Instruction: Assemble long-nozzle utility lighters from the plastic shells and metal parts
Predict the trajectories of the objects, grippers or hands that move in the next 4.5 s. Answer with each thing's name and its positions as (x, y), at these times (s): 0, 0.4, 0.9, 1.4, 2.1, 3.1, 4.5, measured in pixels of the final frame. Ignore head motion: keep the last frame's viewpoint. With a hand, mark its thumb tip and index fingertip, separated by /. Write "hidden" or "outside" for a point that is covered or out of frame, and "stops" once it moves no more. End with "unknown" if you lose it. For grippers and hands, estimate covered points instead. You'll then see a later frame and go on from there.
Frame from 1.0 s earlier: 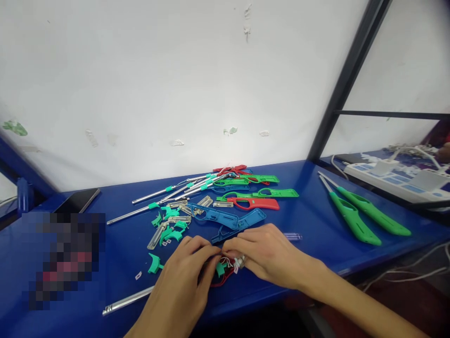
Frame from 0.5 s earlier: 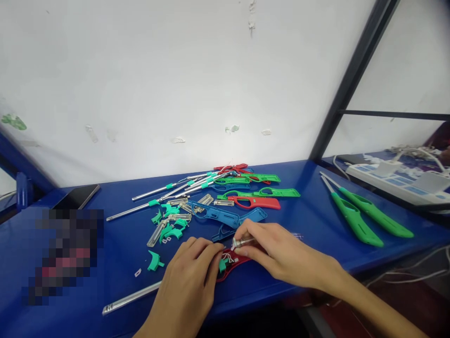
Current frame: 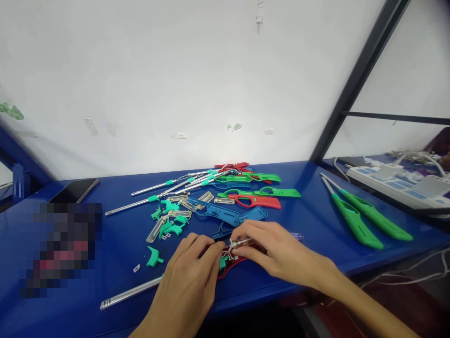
left hand: (215, 250)/(225, 250) (217, 251)/(226, 252) (216, 251)/(225, 253) (217, 250)/(225, 255) (215, 251)/(223, 260) (216, 251)/(224, 250) (225, 261)/(227, 251)

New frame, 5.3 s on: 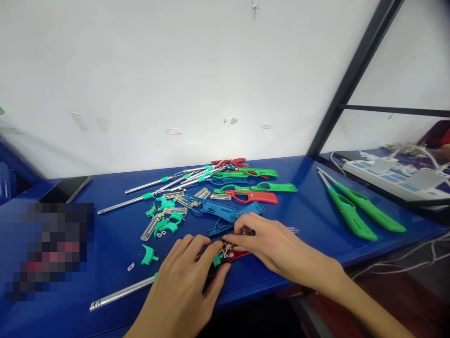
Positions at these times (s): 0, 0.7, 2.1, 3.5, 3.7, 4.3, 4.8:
small screwdriver: (292, 230) (292, 230) (268, 230) (263, 231) (264, 229) (269, 226) (269, 226)
left hand: (221, 258)/(226, 249) (220, 259)/(227, 249) (222, 260)/(231, 255) (222, 259)/(235, 247) (221, 261)/(233, 246) (222, 261)/(232, 244) (221, 259)/(232, 254)
right hand: (244, 241)/(222, 242) (243, 245)/(224, 247) (254, 224)/(246, 224) (247, 226)/(241, 231) (250, 232)/(243, 233) (255, 255)/(242, 243) (257, 254)/(244, 243)

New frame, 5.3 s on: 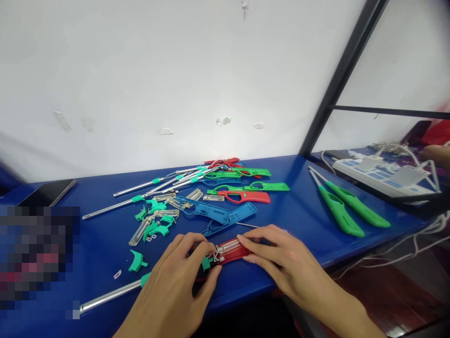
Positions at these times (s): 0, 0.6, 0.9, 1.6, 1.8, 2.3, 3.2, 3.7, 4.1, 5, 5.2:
left hand: (211, 260)/(217, 254) (208, 246)/(210, 260) (208, 247)/(209, 260) (208, 248)/(210, 257) (208, 250)/(211, 259) (207, 253)/(213, 251) (186, 278)/(208, 263) (198, 274)/(209, 266) (193, 272)/(209, 267) (182, 276)/(208, 252) (175, 271)/(195, 248)
right hand: (250, 255)/(236, 243) (250, 254)/(236, 242) (250, 254)/(237, 241) (250, 252)/(237, 242) (250, 252)/(236, 241) (251, 252)/(235, 242) (251, 254)/(235, 243) (249, 255)/(235, 244) (248, 254)/(237, 241) (260, 224)/(251, 215) (260, 196)/(254, 192)

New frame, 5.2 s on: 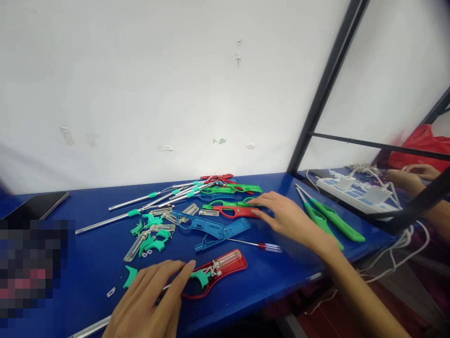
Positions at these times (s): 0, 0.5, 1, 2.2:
red long-nozzle lighter body: (193, 282) (181, 286) (180, 287) (175, 290)
red plastic cover shell: (239, 211) (240, 212) (237, 228) (211, 274)
left hand: (171, 287)/(192, 262) (149, 286)/(168, 269) (148, 296)/(161, 261) (163, 297)/(184, 280)
right hand: (253, 212)/(248, 208) (249, 216)/(249, 211) (254, 235)/(249, 223) (229, 277)/(220, 261)

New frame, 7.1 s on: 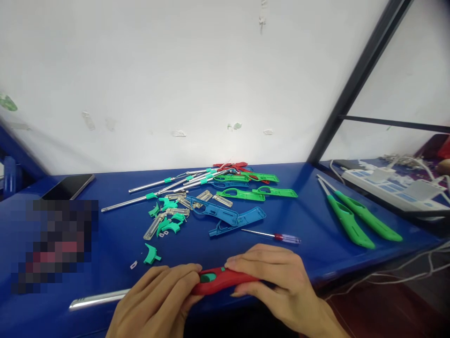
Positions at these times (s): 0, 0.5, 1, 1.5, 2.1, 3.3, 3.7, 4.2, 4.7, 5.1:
red long-nozzle lighter body: (200, 284) (211, 282) (209, 281) (199, 278) (190, 268) (190, 269) (190, 268) stops
red plastic cover shell: (224, 279) (230, 278) (226, 277) (219, 280) (209, 269) stops
small screwdriver: (272, 236) (272, 236) (272, 236) (272, 236) (275, 236) (182, 225) (207, 212) (247, 231) (306, 231) (287, 231)
tiny metal screw: hidden hidden hidden hidden hidden hidden hidden hidden (290, 247) (274, 241)
right hand: (234, 294)/(225, 271) (231, 311)/(222, 262) (233, 282)/(223, 270) (232, 261)/(225, 259) (277, 236)/(280, 236) (195, 217)/(188, 221) (202, 216)/(206, 220) (246, 233)/(246, 238) (290, 246)/(293, 240) (273, 238)/(277, 243)

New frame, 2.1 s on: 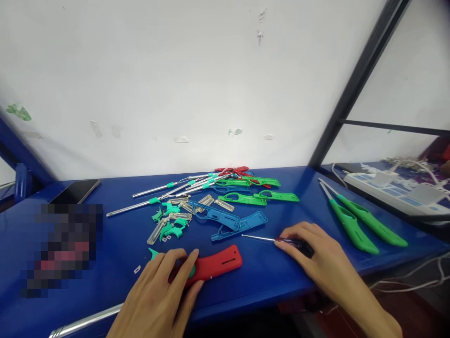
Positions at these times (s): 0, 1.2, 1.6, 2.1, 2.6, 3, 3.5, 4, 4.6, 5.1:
small screwdriver: (276, 240) (185, 229) (209, 217) (248, 235) (308, 236) (288, 236) (273, 221) (256, 234) (282, 233) (273, 229)
tiny metal screw: hidden hidden hidden hidden (292, 253) (276, 246) (260, 226) (238, 245) (266, 239) (261, 236)
right hand: (278, 241)/(282, 240) (197, 221)/(190, 225) (204, 221)/(208, 224) (247, 237)/(248, 243) (292, 250)/(295, 245) (275, 243)/(279, 248) (259, 225)/(265, 235) (235, 240)/(245, 252) (262, 240)/(264, 237) (259, 231)/(264, 238)

